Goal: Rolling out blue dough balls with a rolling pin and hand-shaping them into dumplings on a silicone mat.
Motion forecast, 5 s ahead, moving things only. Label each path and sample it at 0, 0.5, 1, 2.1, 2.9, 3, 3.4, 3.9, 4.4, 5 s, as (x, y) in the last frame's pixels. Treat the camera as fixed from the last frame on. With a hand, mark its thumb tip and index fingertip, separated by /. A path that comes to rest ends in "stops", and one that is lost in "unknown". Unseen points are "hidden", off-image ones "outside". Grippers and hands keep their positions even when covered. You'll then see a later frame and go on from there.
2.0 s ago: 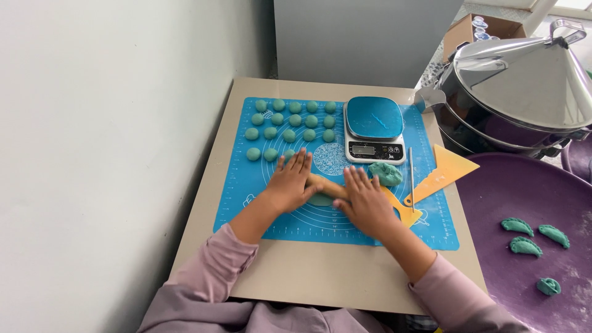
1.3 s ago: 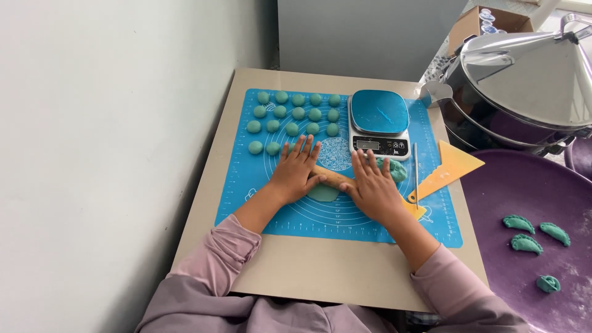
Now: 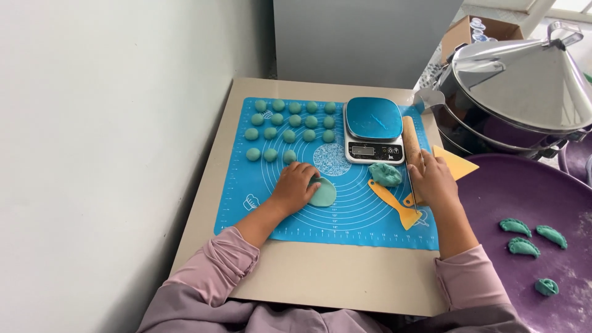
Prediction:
flat blue-green dough disc: (322, 192) (332, 197) (334, 200) (333, 203) (335, 216) (333, 204) (331, 206) (329, 199) stops
left hand: (318, 184)/(318, 177) (329, 198)/(333, 195) (326, 196)/(329, 201) (329, 203)/(333, 193) (335, 212)/(338, 211) (332, 200)/(336, 202) (332, 201)/(338, 200) (331, 198)/(332, 183) (314, 183)/(303, 149) (335, 227)/(327, 195)
right hand: (408, 168)/(421, 152) (334, 200)/(334, 191) (335, 200)/(335, 192) (340, 198)/(332, 194) (339, 199)/(337, 194) (341, 196)/(337, 190) (341, 196)/(336, 190) (340, 193)/(336, 194) (350, 177)/(357, 162) (334, 217)/(338, 191)

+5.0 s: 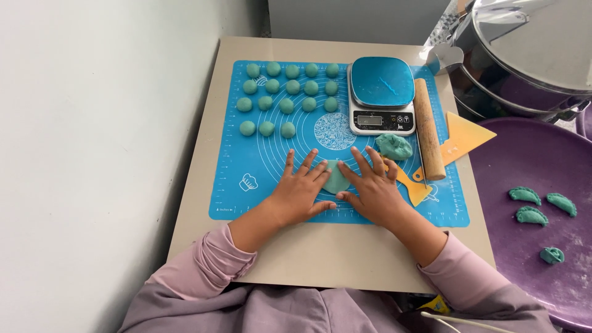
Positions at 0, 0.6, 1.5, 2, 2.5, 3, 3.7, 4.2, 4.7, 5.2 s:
flat blue-green dough disc: (335, 177) (336, 180) (333, 185) (332, 197) (338, 198) (339, 195) (334, 187) (332, 189) (336, 185) (336, 194)
left hand: (339, 206)/(329, 171) (331, 172)/(332, 164) (339, 190)/(338, 177) (342, 199)/(340, 197) (339, 192)/(337, 204) (343, 187)/(354, 188) (340, 192)/(336, 158) (344, 192)/(343, 173) (336, 181)/(340, 170) (338, 186)/(345, 178)
right hand: (337, 194)/(342, 165) (340, 168)/(343, 163) (338, 178)/(340, 175) (331, 191)/(334, 187) (333, 197)/(332, 177) (340, 194)/(341, 152) (341, 176)/(340, 178) (342, 176)/(341, 174) (342, 175)/(336, 177) (339, 179)/(336, 176)

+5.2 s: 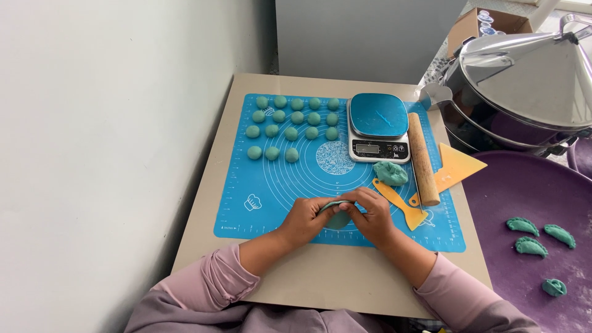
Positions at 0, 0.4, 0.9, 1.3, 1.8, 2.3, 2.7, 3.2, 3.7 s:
left hand: (338, 207)/(344, 200) (342, 221)/(339, 184) (335, 210)/(337, 197) (338, 206)/(342, 201) (338, 214)/(339, 194) (339, 217)/(343, 218) (339, 214)/(346, 199) (335, 209)/(341, 195) (333, 208)/(342, 203)
right hand: (339, 200)/(336, 198) (334, 206)/(335, 204) (340, 198)/(339, 199) (340, 198)/(338, 194) (339, 199)/(339, 202) (334, 211)/(333, 207) (332, 213)/(332, 208) (343, 197)/(340, 194) (341, 201)/(339, 195)

